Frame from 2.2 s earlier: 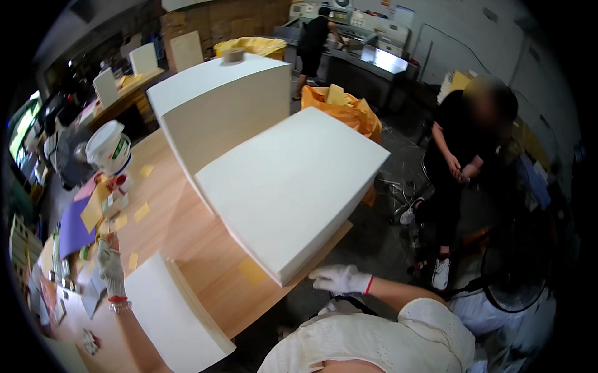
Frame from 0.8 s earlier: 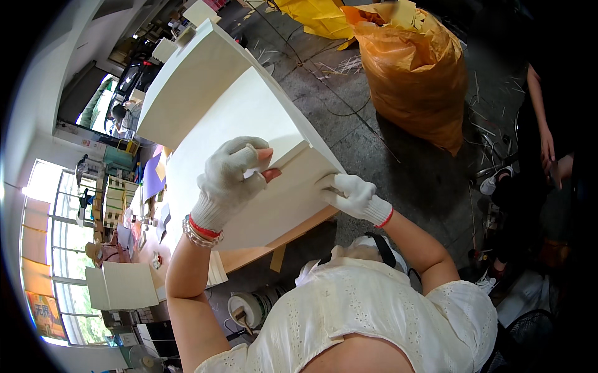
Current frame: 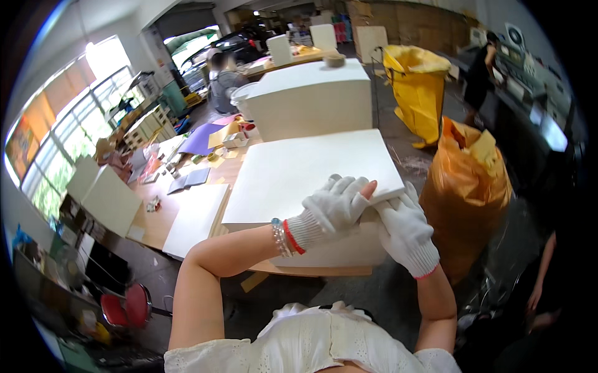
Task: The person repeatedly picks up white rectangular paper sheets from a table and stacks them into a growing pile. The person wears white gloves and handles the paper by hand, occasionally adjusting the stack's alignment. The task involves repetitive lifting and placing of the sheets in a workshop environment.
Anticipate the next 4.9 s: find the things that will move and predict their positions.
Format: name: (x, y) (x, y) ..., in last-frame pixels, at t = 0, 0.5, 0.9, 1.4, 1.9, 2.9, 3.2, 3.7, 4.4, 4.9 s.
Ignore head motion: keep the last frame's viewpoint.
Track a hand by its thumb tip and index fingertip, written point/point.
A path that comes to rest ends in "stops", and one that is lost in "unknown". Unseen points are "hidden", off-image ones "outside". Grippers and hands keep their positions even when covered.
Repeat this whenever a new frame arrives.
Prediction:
bundle of white paper sheets: (313, 175) (213, 120) (180, 155) (178, 170) (198, 225) (189, 229) (189, 228) (190, 222) stops
bundle of white paper sheets: hidden (322, 191) (322, 191) (322, 191) (322, 191) (322, 191) (322, 191) (322, 191) (306, 180) (300, 185)
left hand: (367, 205)/(377, 180) (170, 108)/(160, 82) (126, 155)/(120, 147) (147, 185)/(131, 175) (163, 242)/(160, 236) (164, 257)/(166, 253) (164, 258)/(165, 253) (158, 244)/(156, 232) (344, 223)/(346, 209) (344, 217)/(343, 209)
right hand: (381, 217)/(377, 202) (275, 234)/(273, 221) (231, 239)/(223, 228) (194, 237)/(198, 212) (206, 245)/(213, 235) (200, 269)/(196, 253) (200, 271)/(195, 255) (220, 290)/(220, 277) (336, 271)/(341, 260) (345, 271)/(350, 259)

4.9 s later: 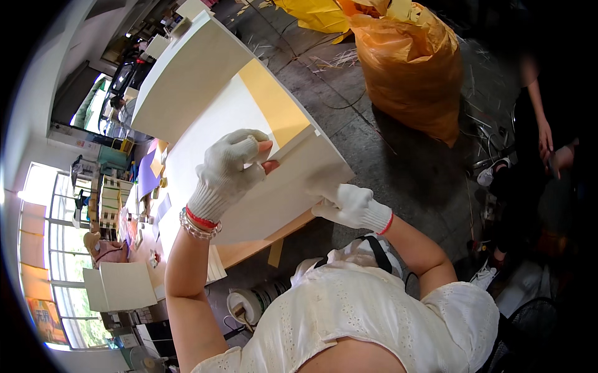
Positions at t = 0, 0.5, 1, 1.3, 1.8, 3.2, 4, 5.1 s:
bundle of white paper sheets: (232, 149) (235, 139) (231, 140) (207, 142) (119, 206) (176, 257) (167, 263) (165, 253)
yellow paper strip: (273, 101) hidden hidden hidden (221, 242) stops
left hand: (268, 163)/(257, 156) (263, 162)/(262, 152) (270, 158)/(256, 134) (215, 142)/(204, 122) (87, 241)/(80, 236) (186, 287)/(181, 281) (186, 289)/(182, 283) (274, 177)/(270, 152)
right hand: (320, 210)/(318, 194) (316, 212)/(313, 191) (282, 159)/(266, 159) (260, 155)/(244, 147) (206, 249)/(187, 238) (211, 280)/(198, 264) (209, 282)/(195, 269) (285, 237)/(283, 218)

